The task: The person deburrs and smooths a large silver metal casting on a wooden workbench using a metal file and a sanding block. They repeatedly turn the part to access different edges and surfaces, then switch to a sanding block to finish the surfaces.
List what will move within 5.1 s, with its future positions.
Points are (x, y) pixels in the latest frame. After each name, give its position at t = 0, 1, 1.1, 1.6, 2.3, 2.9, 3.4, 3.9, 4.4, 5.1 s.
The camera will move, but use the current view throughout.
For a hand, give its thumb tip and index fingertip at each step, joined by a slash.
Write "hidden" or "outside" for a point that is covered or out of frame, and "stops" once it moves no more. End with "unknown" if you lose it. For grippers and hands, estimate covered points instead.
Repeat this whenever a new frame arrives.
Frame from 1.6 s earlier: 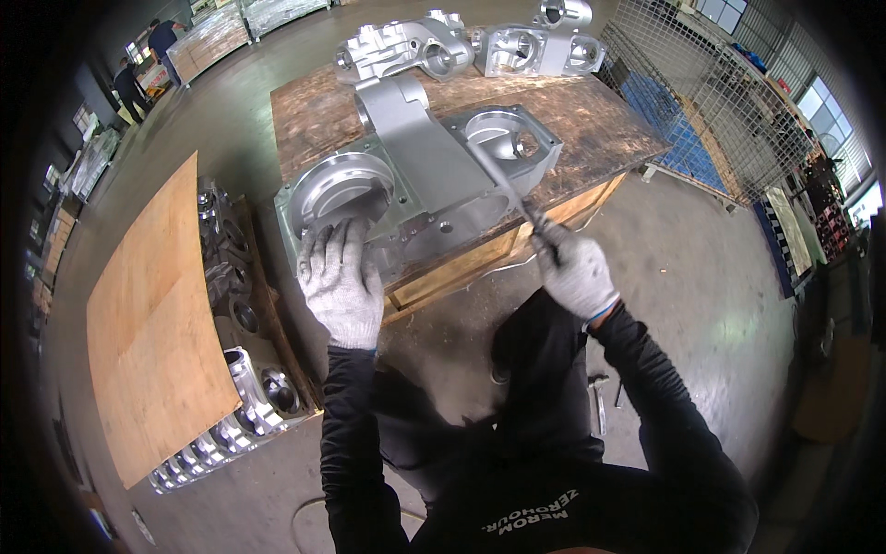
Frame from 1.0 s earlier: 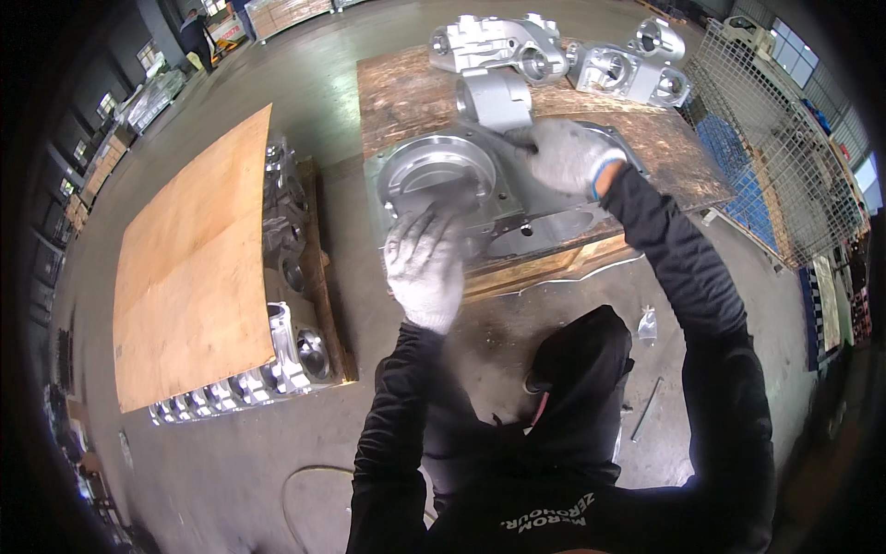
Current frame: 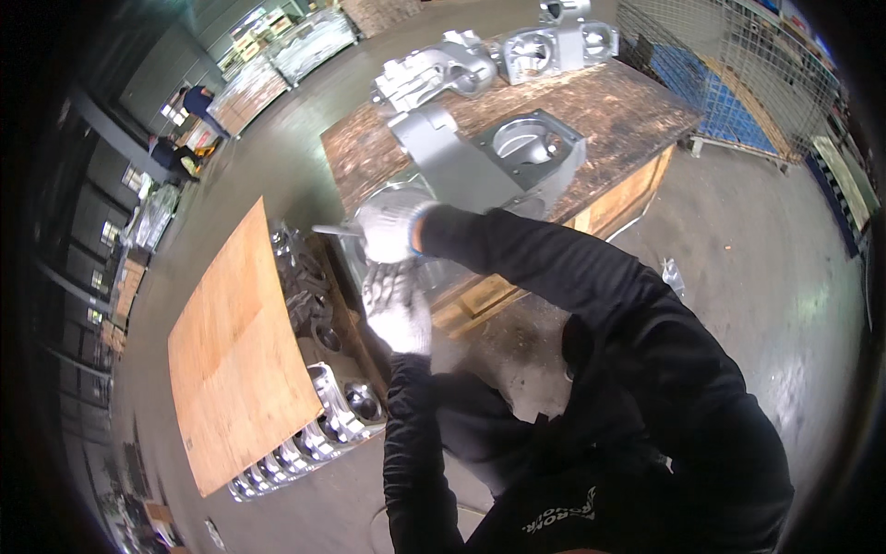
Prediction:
large silver metal casting: (464, 187) (464, 187) (464, 187) (464, 187) (432, 210) (439, 183) (450, 184) stops
metal hand file: (343, 231) (676, 371) (671, 389) stops
small blue and black deburring tool: hidden hidden hidden hidden (627, 209) (518, 94) (502, 248) (498, 255) (475, 291) (445, 287)
left hand: (407, 275)/(407, 258) (315, 251)/(310, 231) (306, 246)/(299, 230) (315, 255)/(314, 251) (330, 265)/(342, 269) (375, 253)/(379, 260) (386, 249)/(378, 251) (395, 256)/(389, 248) (396, 257)/(390, 248) (393, 247)/(377, 245)
right hand: (373, 240)/(373, 236) (664, 396)/(684, 386) (667, 407)/(685, 389) (660, 426)/(668, 415) (617, 213)/(631, 200) (509, 107)/(522, 88) (498, 258)/(501, 236) (491, 266)/(504, 251) (467, 300)/(485, 290) (443, 302)/(459, 291)

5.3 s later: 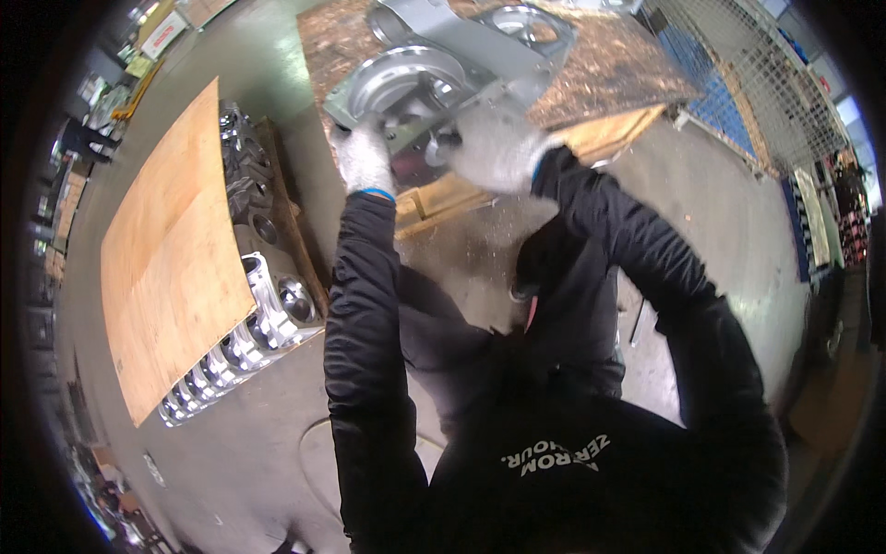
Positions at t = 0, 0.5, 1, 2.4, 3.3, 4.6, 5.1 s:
large silver metal casting: (450, 76) (434, 108) (432, 108) (454, 73) (486, 86) (477, 83) (477, 83)
small blue and black deburring tool: (450, 138) (525, 143) (480, 173) (557, 10) (610, 70) (415, 162) (416, 163)
left hand: (378, 116)/(357, 117) (365, 121)/(368, 120) (361, 125)/(363, 126) (327, 122)/(319, 135) (377, 188)/(350, 180) (319, 224)/(316, 214) (323, 219)/(321, 209)
right hand: (449, 144)/(475, 145) (497, 120)/(495, 115) (471, 171)/(473, 167) (544, 9)/(552, 24) (602, 60)/(599, 61) (425, 173)/(425, 161) (423, 175)/(426, 163)

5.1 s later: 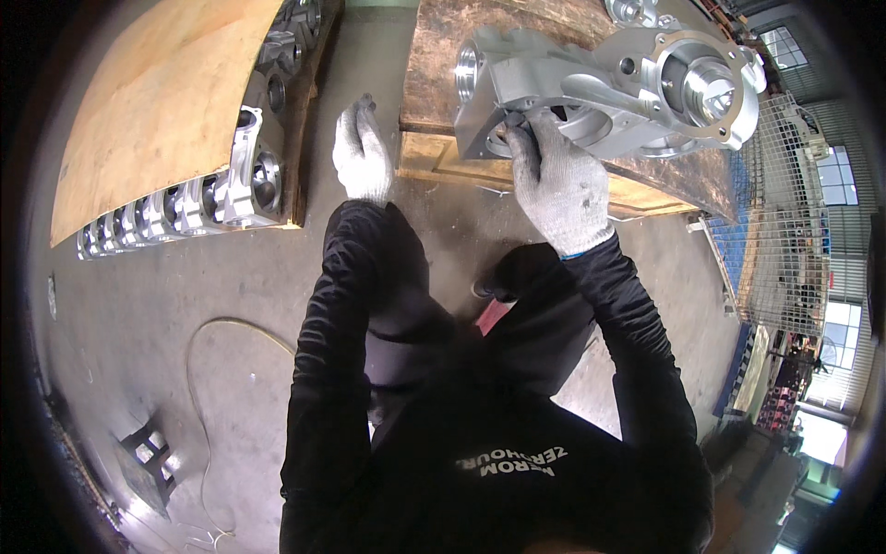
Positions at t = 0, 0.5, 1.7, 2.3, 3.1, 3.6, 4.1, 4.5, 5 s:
large silver metal casting: (609, 94) (609, 94) (604, 122) (605, 117) (573, 113) (574, 122) (576, 125) (606, 117) (587, 97)
small blue and black deburring tool: (516, 122) (491, 147) (524, 176) (461, 156) (595, 171) (611, 154) (552, 175) (495, 186) (612, 189)
left hand: (363, 113)/(364, 102) (348, 117)/(351, 106) (538, 52)/(545, 37) (524, 31)/(541, 19) (534, 34)/(545, 15) (522, 39)/(529, 20) (527, 43)/(536, 18) (519, 42)/(526, 15) (486, 35)/(499, 13)
right hand: (517, 138)/(525, 129) (486, 164)/(498, 155) (516, 172)/(521, 184) (452, 158)/(457, 171) (589, 116)/(591, 115) (607, 153)/(607, 143) (550, 174)/(551, 169) (504, 186)/(507, 174) (611, 187)/(611, 190)

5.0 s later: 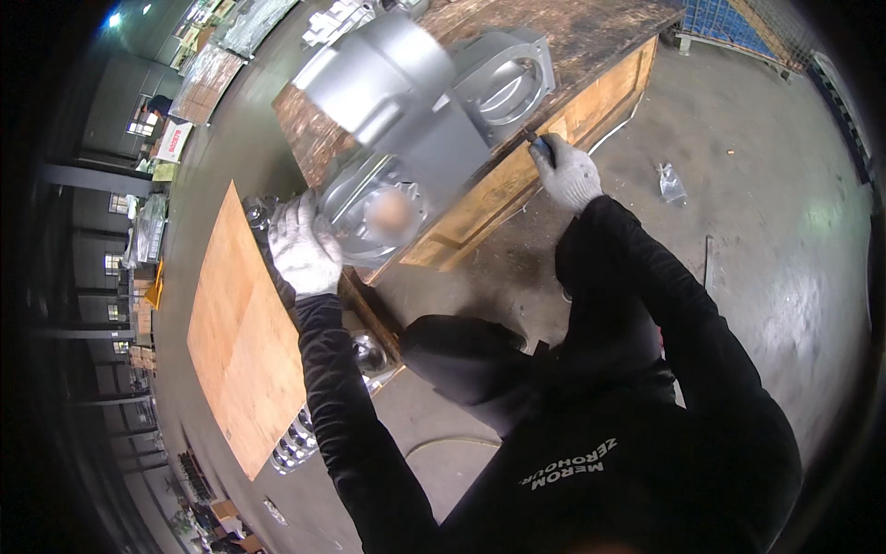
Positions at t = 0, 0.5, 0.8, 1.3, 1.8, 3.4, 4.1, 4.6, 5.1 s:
large silver metal casting: (422, 138) (423, 133) (426, 131) (414, 137) (415, 142) (433, 128) (379, 133) (385, 140) (384, 145)
small blue and black deburring tool: (540, 147) (546, 130) (549, 128) (490, 148) (490, 90) (565, 78) (521, 197) (526, 158) (509, 205)
left hand: (320, 219)/(310, 197) (256, 99)/(248, 58) (339, 25)/(316, 41) (351, 19)/(325, 31) (339, 22)/(318, 38) (326, 49)/(304, 43) (245, 105)/(241, 90) (251, 83)/(245, 91) (242, 92)/(239, 103)
right hand: (534, 150)/(544, 145) (545, 129)/(557, 124) (545, 128)/(556, 128) (484, 152)/(499, 159) (480, 90)/(508, 104) (571, 52)/(564, 54) (505, 201)/(507, 175) (522, 167)/(526, 152) (507, 212)/(518, 205)

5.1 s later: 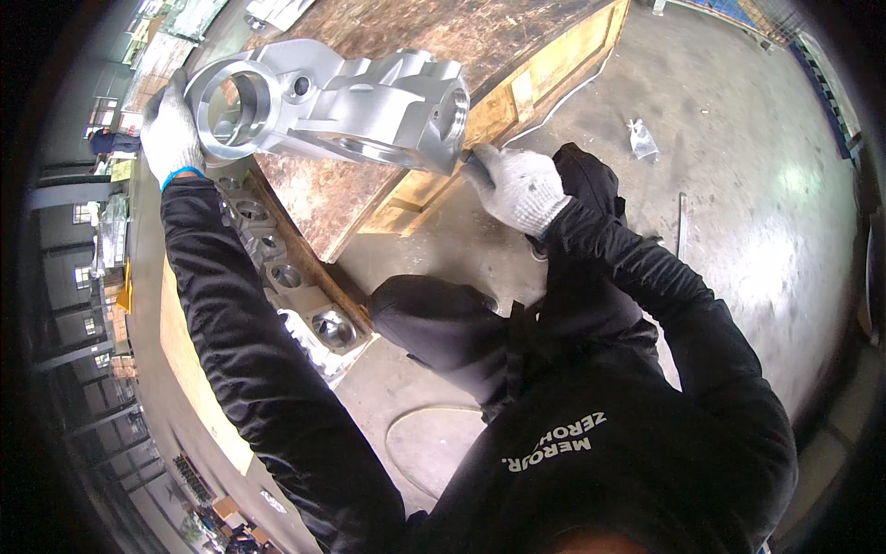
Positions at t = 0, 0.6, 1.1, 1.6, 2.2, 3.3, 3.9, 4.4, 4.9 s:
large silver metal casting: (332, 108) (333, 107) (330, 110) (335, 106) (318, 113) (350, 99) (340, 105) (317, 143) (309, 133)
small blue and black deburring tool: (473, 163) (463, 79) (522, 107) (502, 123) (321, 85) (302, 21) (435, 1) (447, 101) (442, 180)
left hand: (179, 73)/(178, 85) (178, 78)/(179, 80) (170, 77)/(170, 85) (190, 68)/(180, 77) (204, 58)/(193, 67) (212, 54)/(198, 61) (187, 76)/(175, 86) (185, 89)/(175, 105) (208, 40)/(207, 33)
right hand: (472, 171)/(483, 162) (475, 89)/(487, 78) (489, 93)/(493, 94) (489, 129)/(482, 113) (328, 92)/(332, 70) (295, 32)/(300, 20) (400, 28)/(415, 5) (434, 98)/(436, 108) (442, 192)/(432, 158)

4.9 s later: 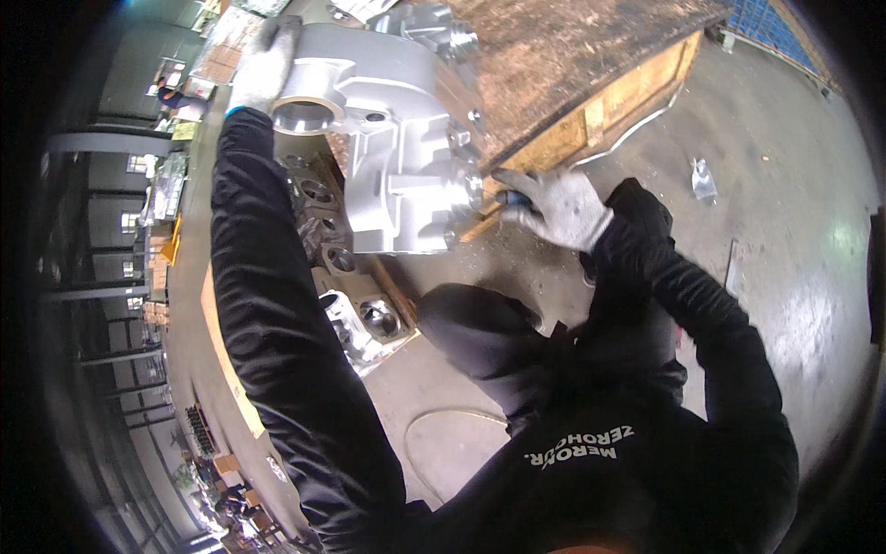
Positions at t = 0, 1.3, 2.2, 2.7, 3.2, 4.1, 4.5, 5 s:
large silver metal casting: (388, 132) (387, 134) (414, 123) (429, 139) (403, 138) (415, 133) (424, 119) (429, 123)
small blue and black deburring tool: (511, 198) (466, 146) (546, 186) (526, 139) (519, 174) (532, 160) (562, 126) (564, 87)
left hand: (295, 26)/(292, 18) (289, 19)/(288, 19) (371, 12)/(340, 29) (394, 7)/outside outside (297, 0)/outside (320, 10)/(304, 3) (310, 11)/(301, 7)
right hand: (509, 209)/(503, 176) (480, 162)/(484, 144) (541, 190)/(538, 182) (523, 151)/(523, 131) (513, 173)/(520, 169) (515, 162)/(519, 162) (551, 130)/(559, 116) (559, 90)/(565, 82)

